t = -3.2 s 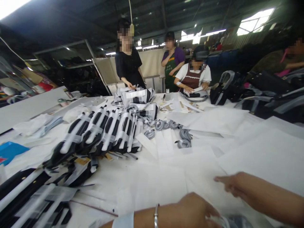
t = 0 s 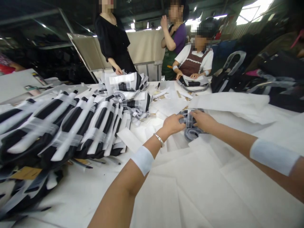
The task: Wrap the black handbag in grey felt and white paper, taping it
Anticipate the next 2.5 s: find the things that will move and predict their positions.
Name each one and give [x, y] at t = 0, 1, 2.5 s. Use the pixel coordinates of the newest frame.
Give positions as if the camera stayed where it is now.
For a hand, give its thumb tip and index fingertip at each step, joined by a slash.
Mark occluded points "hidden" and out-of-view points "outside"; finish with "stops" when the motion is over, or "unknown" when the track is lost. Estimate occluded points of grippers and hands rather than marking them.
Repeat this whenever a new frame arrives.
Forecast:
bunch of coiled grey straps: [190, 124] [186, 123] outside
left hand: [184, 124]/[184, 117] [180, 126]/[180, 115] outside
right hand: [195, 125]/[190, 114] [190, 127]/[182, 110] unknown

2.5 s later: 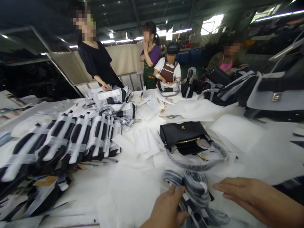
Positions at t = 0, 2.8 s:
bunch of coiled grey straps: [190, 190] [183, 176]
left hand: [184, 221]/[185, 186] [162, 158]/[157, 150]
right hand: [227, 196]/[210, 183] outside

